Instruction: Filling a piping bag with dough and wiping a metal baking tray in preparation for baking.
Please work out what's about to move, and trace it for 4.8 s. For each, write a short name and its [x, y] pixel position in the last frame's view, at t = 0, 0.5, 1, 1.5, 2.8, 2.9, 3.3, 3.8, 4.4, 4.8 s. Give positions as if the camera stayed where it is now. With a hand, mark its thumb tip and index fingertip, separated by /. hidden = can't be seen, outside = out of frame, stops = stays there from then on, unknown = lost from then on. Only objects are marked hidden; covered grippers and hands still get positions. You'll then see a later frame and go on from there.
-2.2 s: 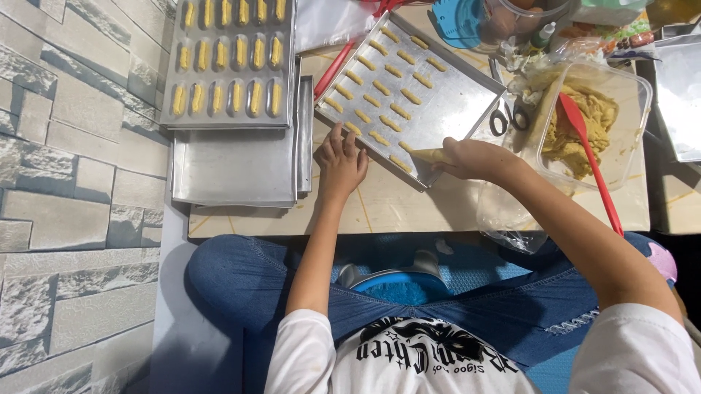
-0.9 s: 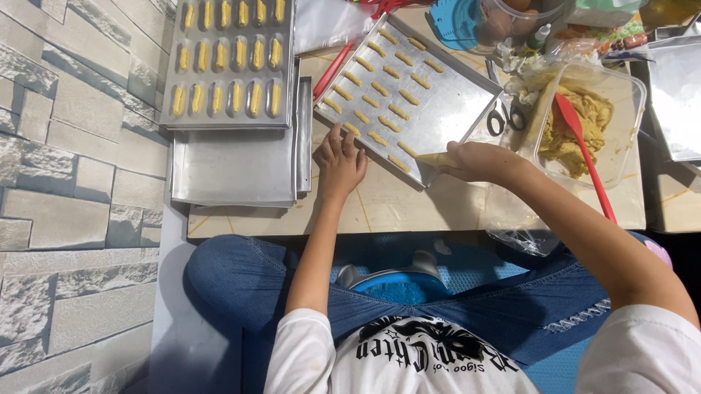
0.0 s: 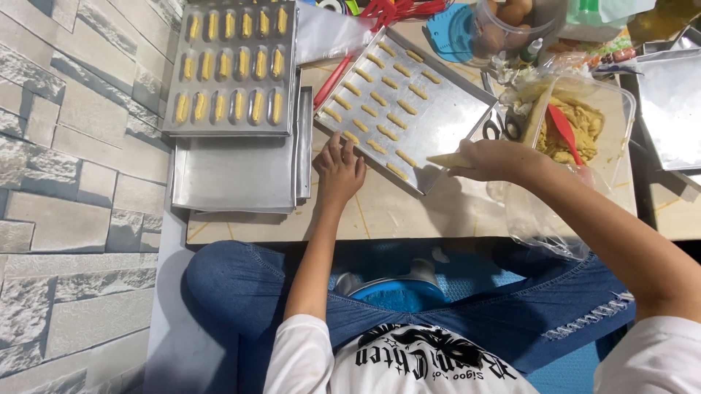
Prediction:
clear piping bag with yellow dough: [456, 161] [439, 142] [438, 141] [437, 140] [442, 143] [442, 144] [442, 141] [441, 141] [445, 145] [447, 146]
right hand: [436, 178]/[462, 163] [439, 154]/[455, 142] [439, 148]/[454, 142] [436, 147]/[452, 141] [443, 149]/[457, 144] [443, 149]/[457, 143] [440, 148]/[455, 142] [441, 148]/[456, 142] [445, 151]/[458, 145] [447, 152]/[462, 146]

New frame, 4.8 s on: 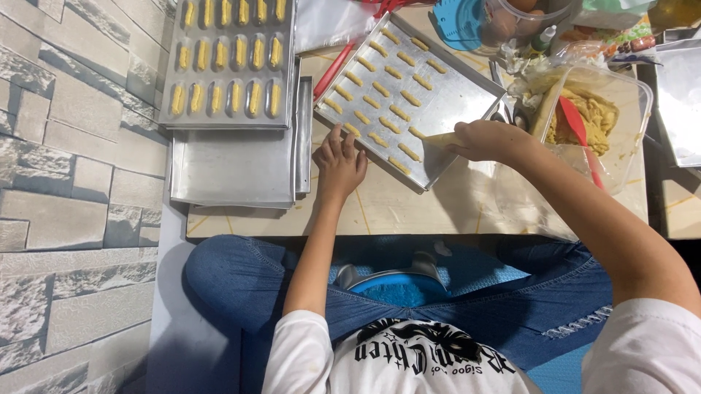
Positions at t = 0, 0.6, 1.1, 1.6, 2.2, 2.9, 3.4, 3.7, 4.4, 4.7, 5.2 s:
clear piping bag with yellow dough: [450, 140] [453, 144] [455, 146] [461, 147] [452, 119] [449, 121] [449, 120] [451, 122] [456, 126] [458, 127] [461, 130]
right hand: [451, 147]/[465, 141] [456, 149]/[470, 143] [454, 150]/[472, 145] [460, 153]/[479, 145] [460, 139]/[471, 123] [445, 128]/[463, 123] [449, 128]/[465, 125] [451, 129]/[467, 126] [457, 131]/[474, 128] [460, 133]/[476, 131] [463, 135]/[479, 134]

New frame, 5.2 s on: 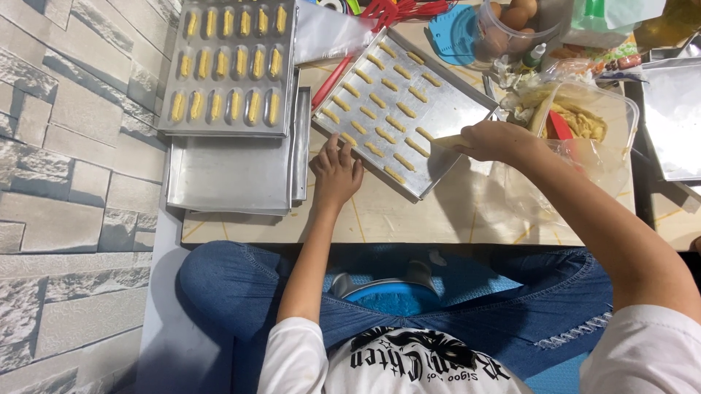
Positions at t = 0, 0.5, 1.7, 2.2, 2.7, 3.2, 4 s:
clear piping bag with yellow dough: [457, 141] [458, 143] [459, 115] [456, 117] [455, 118] [454, 117] [459, 122]
left hand: [359, 160]/[349, 144] [359, 161]/[349, 145] [357, 159]/[347, 143] [358, 160]/[348, 144] [346, 152]/[335, 135] [347, 128]/[334, 110] [351, 122]/[332, 106]
right hand: [459, 146]/[474, 145] [459, 147]/[476, 146] [457, 125]/[472, 122] [455, 124]/[469, 122] [453, 125]/[467, 122] [455, 123]/[467, 122] [456, 132]/[472, 130]

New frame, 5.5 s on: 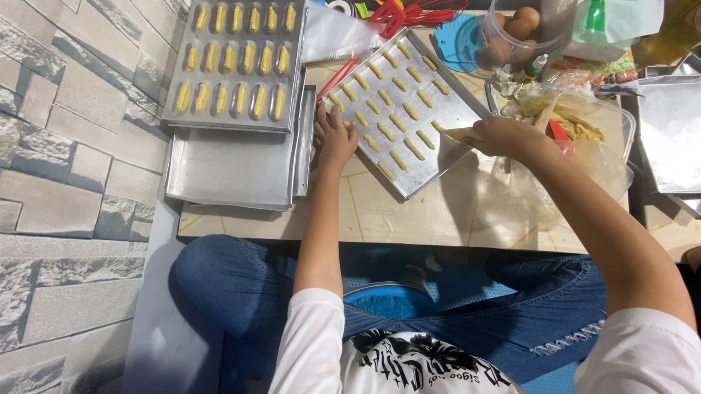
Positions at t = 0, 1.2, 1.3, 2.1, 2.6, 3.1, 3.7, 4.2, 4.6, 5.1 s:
clear piping bag with yellow dough: [468, 135] [472, 143] [473, 143] [477, 113] [475, 113] [474, 114] [475, 115] [478, 117] stops
right hand: [464, 139]/[479, 139] [468, 148]/[486, 148] [469, 150]/[486, 147] [473, 121]/[488, 117] [474, 117]/[487, 116] [472, 120]/[485, 118] [475, 123]/[487, 120] [475, 126]/[488, 122] [476, 128]/[491, 124] [477, 132]/[493, 128]

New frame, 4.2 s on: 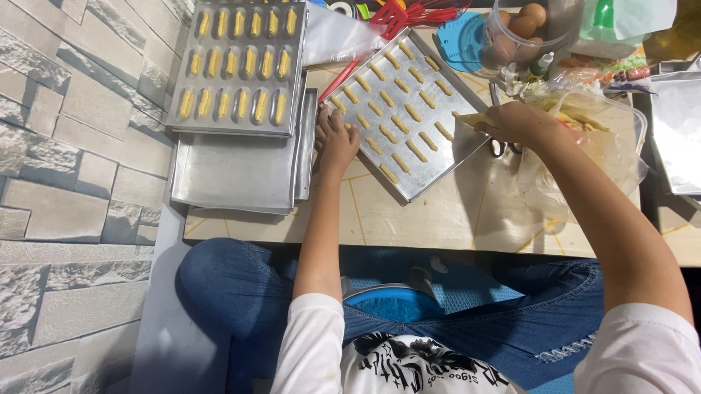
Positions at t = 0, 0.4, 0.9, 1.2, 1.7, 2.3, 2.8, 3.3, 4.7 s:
clear piping bag with yellow dough: [482, 119] [483, 121] [484, 124] [486, 126] [488, 129] [496, 132] [491, 104] [491, 106] [498, 115]
right hand: [479, 128]/[493, 124] [480, 130]/[496, 126] [481, 134]/[497, 129] [482, 136]/[499, 131] [485, 139]/[503, 133] [491, 141]/[509, 136] [489, 124]/[504, 114] [481, 111]/[500, 109] [493, 121]/[507, 115]

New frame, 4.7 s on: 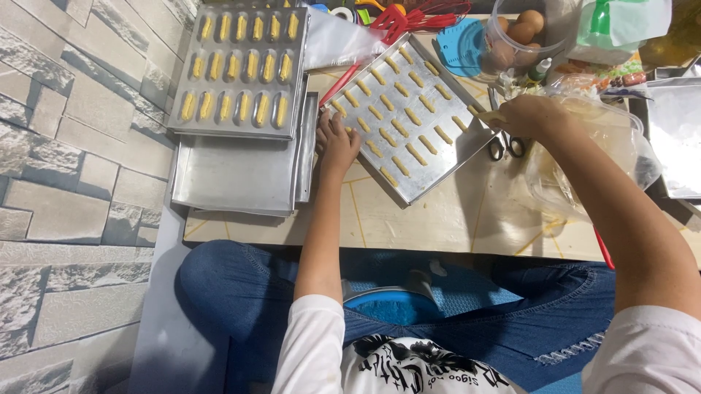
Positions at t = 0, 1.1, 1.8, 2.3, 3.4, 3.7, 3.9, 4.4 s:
clear piping bag with yellow dough: [498, 118] [513, 120] [498, 107] [503, 115] [499, 119] [488, 126] [499, 119] [500, 120]
right hand: [493, 124]/[508, 118] [509, 129]/[529, 123] [488, 112]/[506, 110] [497, 121]/[514, 115] [494, 124]/[508, 122] [478, 132]/[497, 131] [491, 127]/[511, 127] [494, 127]/[513, 124]

